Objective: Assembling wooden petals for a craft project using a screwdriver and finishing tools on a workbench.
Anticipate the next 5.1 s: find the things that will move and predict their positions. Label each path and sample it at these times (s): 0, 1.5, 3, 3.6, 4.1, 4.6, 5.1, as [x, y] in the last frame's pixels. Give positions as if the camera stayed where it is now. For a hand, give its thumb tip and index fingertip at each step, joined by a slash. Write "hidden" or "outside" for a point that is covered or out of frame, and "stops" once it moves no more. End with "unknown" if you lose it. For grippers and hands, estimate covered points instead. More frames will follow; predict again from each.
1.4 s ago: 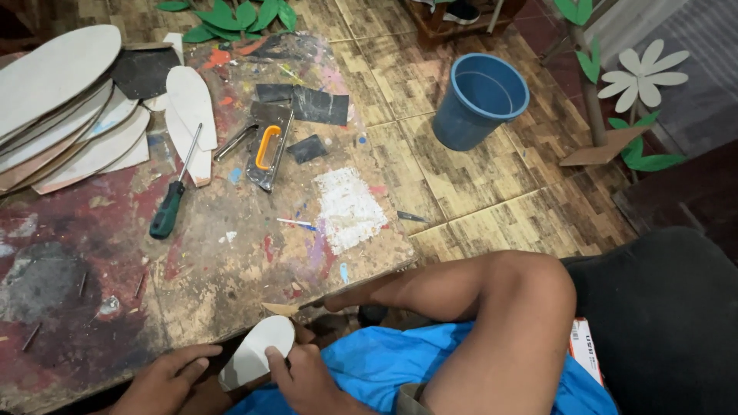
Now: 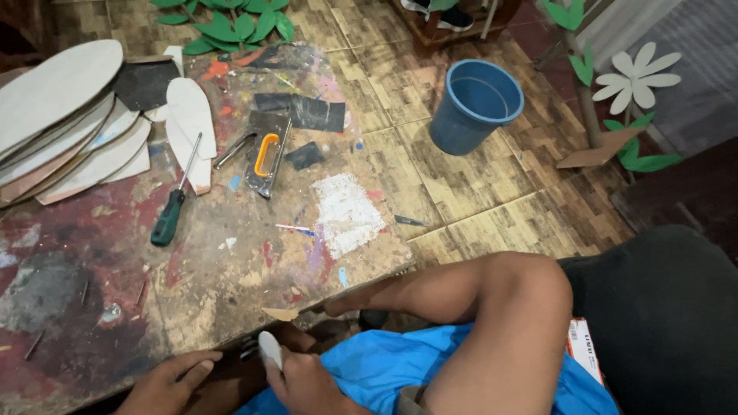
wooden petal with white and yellow faces: [270, 349] [296, 285] [339, 251] [339, 254] [347, 258] [337, 259] [328, 260]
small folded dark sandpaper: hidden [335, 261] [362, 258] [359, 250] [356, 252] [348, 255] [342, 257]
left hand: [212, 355]/[222, 354] [279, 309]/[289, 288] [355, 264]/[355, 266] [340, 256]/[334, 236] [344, 268]/[347, 248] [336, 270]/[336, 249] [321, 284]/[326, 258]
right hand: [265, 364]/[264, 347] [341, 269]/[333, 252] [368, 268]/[354, 253] [367, 262]/[360, 239] [357, 268]/[361, 237] [361, 269]/[349, 237] [350, 264]/[338, 241]

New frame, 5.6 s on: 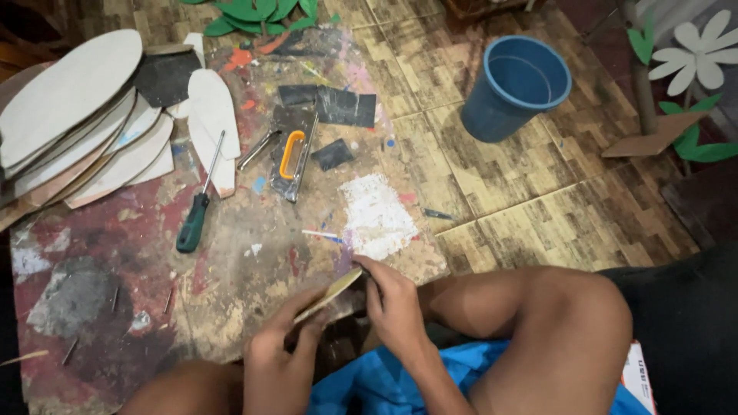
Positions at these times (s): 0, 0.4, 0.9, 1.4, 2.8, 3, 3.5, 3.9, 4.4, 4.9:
wooden petal with white and yellow faces: [329, 295] [314, 294] [322, 299] [320, 299] [339, 289] [339, 291] [341, 279] [342, 271] [348, 276] [342, 283]
small folded dark sandpaper: [361, 272] [348, 278] [349, 285] [343, 283] hidden hidden [372, 274] [365, 277] [376, 279] [389, 261]
left hand: [321, 313]/[323, 289] [293, 299]/[301, 303] [286, 310]/[294, 332] [289, 304]/[293, 315] [318, 325]/[329, 322] [316, 319]/[327, 314] [341, 302]/[348, 285] [353, 296]/[356, 279] [357, 294]/[362, 281] [340, 296]/[338, 284]
right hand: [372, 278]/[353, 259] [360, 288]/[341, 263] [347, 290]/[336, 271] [344, 297]/[333, 273] [375, 287]/[348, 267] [381, 295]/[345, 270] [367, 288]/[347, 254] [384, 289]/[363, 259] [390, 295]/[378, 266] [397, 270]/[388, 246]

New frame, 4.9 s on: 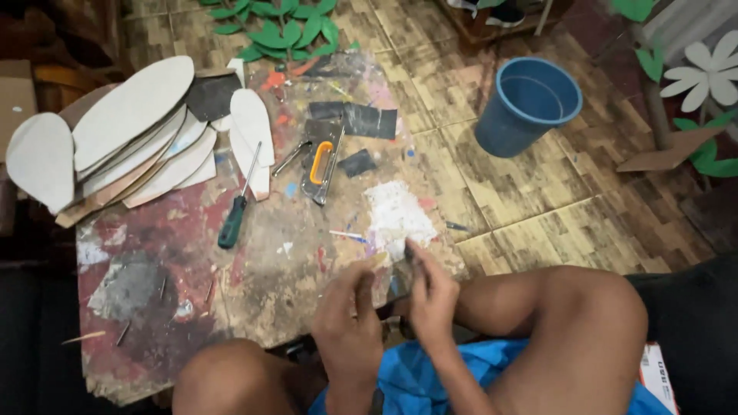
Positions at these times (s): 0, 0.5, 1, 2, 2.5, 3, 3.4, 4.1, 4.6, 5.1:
wooden petal with white and yellow faces: [369, 267] [343, 273] [347, 273] [372, 282] [365, 283] stops
small folded dark sandpaper: [409, 255] [399, 259] [395, 262] [399, 281] [403, 293] [405, 292] [403, 303] [414, 295] [406, 287] [401, 290]
left hand: [367, 278]/[366, 268] [314, 287]/[316, 277] [328, 287]/[327, 285] [363, 294]/[370, 286] [370, 301]/[372, 287] [373, 303]/[380, 291] [377, 304]/[380, 288] [385, 303]/[388, 292] [378, 305]/[376, 291] [376, 304]/[380, 286]
right hand: [417, 262]/[408, 241] [405, 259]/[396, 241] [403, 261]/[391, 241] [394, 274]/[389, 280] [390, 284]/[388, 287] [392, 285]/[389, 291] [392, 284]/[394, 297] [400, 284]/[397, 294] [395, 280]/[389, 291] [394, 284]/[384, 280]

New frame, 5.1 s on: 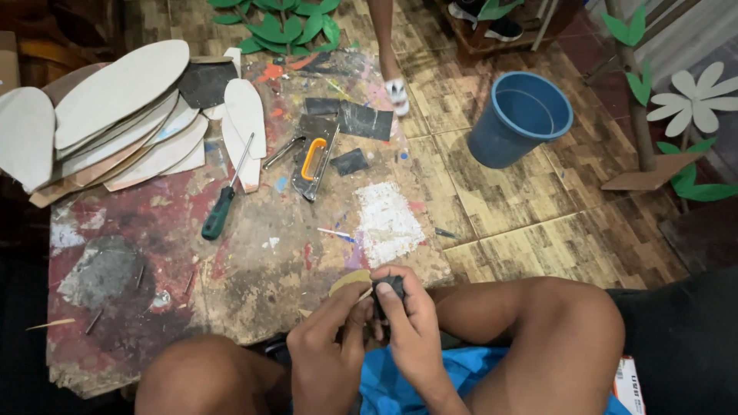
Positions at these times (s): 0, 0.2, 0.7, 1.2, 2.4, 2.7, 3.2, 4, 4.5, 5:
small folded dark sandpaper: [389, 292] [387, 292] [393, 285] [392, 277] [393, 283] [391, 285] [391, 280] [394, 284] [394, 292] [401, 300]
left hand: [363, 304]/[368, 286] [363, 302]/[367, 285] [364, 301]/[366, 285] [369, 308]/[369, 287] [372, 313]/[373, 291] [369, 311]/[369, 290] [373, 313]/[371, 290] [372, 314]/[372, 292] [364, 317]/[370, 292] [369, 318]/[379, 298]
right hand: [382, 285]/[372, 281] [379, 286]/[371, 278] [391, 281]/[382, 273] [391, 273]/[391, 275] [386, 279]/[387, 277] [382, 280]/[386, 279] [385, 279]/[384, 279] [382, 279]/[381, 282] [385, 287]/[382, 289] [390, 292]/[388, 292]

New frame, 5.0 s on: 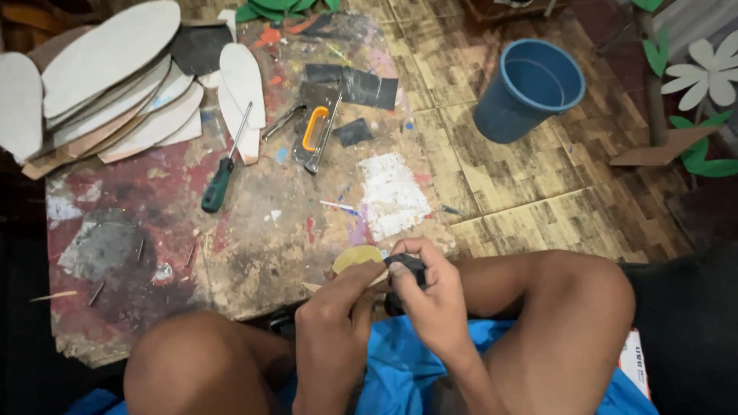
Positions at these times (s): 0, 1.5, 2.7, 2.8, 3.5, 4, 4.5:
wooden petal with white and yellow faces: [357, 261] [344, 260] [324, 284] [325, 285] [330, 282] [330, 280] [350, 278]
small folded dark sandpaper: [406, 270] [430, 244] [392, 261] [396, 258] [365, 266] [367, 266] hidden
left hand: [373, 287]/[384, 268] [271, 282]/[270, 274] [325, 296]/[310, 290] [327, 298]/[310, 290] [330, 299]/[319, 295] [320, 298]/[315, 280] [341, 301]/[344, 278]
right hand: [394, 261]/[393, 262] [427, 242]/[420, 222] [390, 264]/[376, 252] [393, 260]/[380, 247] [371, 279]/[354, 251] [378, 280]/[360, 253] [374, 271]/[361, 236]

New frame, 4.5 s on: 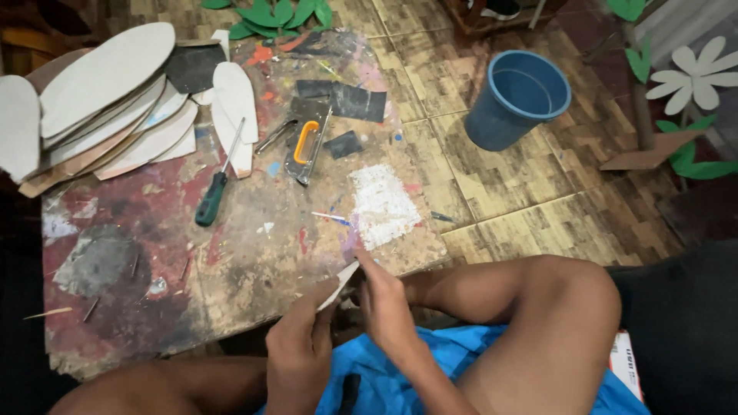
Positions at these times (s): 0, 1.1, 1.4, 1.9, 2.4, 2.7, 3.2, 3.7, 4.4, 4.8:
wooden petal with white and yellow faces: [339, 285] [336, 295] [334, 289] [337, 292] [344, 282] [331, 289] [329, 277] [310, 286] [294, 304] [297, 296]
left hand: [331, 308]/[333, 285] [334, 301]/[338, 279] [337, 296]/[335, 279] [342, 293]/[340, 273] [344, 290]/[343, 269] [334, 295]/[337, 275] [329, 284]/[330, 272] [296, 297]/[296, 287] [260, 333]/[256, 322] [260, 331]/[260, 317]
right hand: [364, 277]/[351, 243] [360, 283]/[347, 255] [363, 283]/[347, 255] [365, 290]/[351, 260] [367, 286]/[351, 257] [365, 290]/[342, 262] [357, 281]/[342, 250] [354, 285]/[334, 263] [366, 277]/[350, 260] [371, 269]/[354, 253]

